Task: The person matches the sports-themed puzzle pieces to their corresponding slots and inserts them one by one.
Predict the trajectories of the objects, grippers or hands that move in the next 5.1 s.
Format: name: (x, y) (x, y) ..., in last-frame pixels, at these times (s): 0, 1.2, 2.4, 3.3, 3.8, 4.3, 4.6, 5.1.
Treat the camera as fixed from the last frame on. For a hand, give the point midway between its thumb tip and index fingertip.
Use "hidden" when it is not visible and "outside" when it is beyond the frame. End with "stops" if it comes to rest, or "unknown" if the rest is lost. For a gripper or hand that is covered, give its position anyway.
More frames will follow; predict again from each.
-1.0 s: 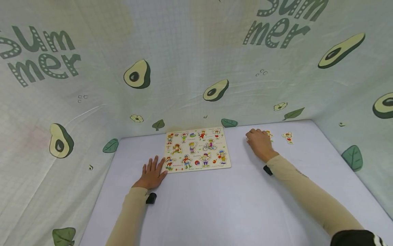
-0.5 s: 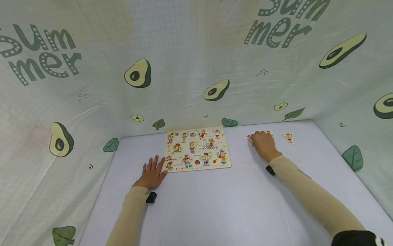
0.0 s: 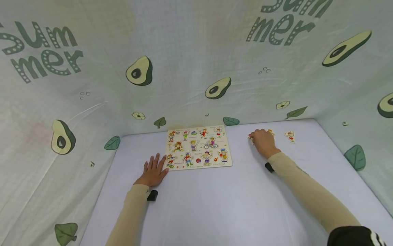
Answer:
puzzle piece of child in green: (252, 137) (248, 139) (220, 135) (199, 134) (191, 134) (186, 135) stops
right hand: (257, 140) (252, 137) (221, 135) (198, 133) (191, 135) (187, 134) stops

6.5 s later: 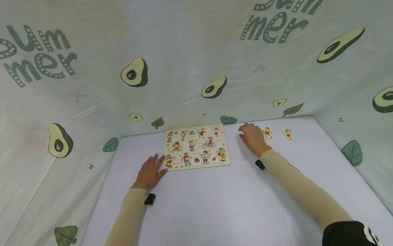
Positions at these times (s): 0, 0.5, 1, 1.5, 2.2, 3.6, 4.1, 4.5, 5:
puzzle piece of soccer player in red: (268, 133) (268, 133) (268, 133) (266, 131) (263, 133) (212, 130) (204, 131) (200, 132) (201, 132)
right hand: (242, 134) (262, 132) (267, 133) (270, 131) (267, 130) (213, 129) (205, 129) (201, 130) (203, 131)

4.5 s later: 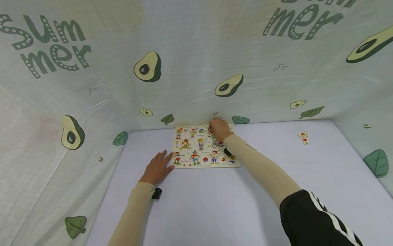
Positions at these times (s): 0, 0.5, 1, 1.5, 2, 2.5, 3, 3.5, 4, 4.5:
right hand: (212, 129) (214, 131) (219, 129) (241, 132) (268, 138) (294, 140) (307, 141) (310, 140) (310, 137) (308, 137)

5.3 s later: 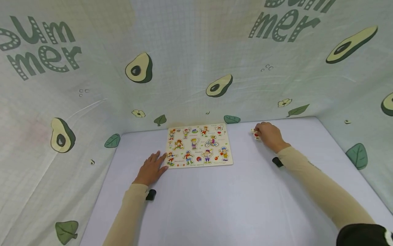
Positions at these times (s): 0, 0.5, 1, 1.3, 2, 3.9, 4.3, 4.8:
puzzle piece of child in red and white: (256, 134) (238, 131) (225, 130) (220, 129) stops
right hand: (259, 132) (240, 130) (226, 128) (222, 129) stops

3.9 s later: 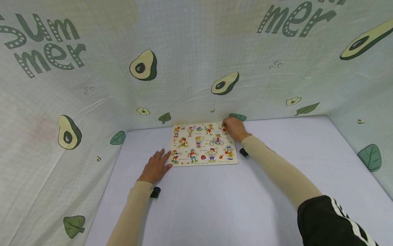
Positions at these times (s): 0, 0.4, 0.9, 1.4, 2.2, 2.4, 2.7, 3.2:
right hand: (225, 127) (224, 129) (225, 128) (226, 128) (237, 129) (244, 131) (257, 135) unknown

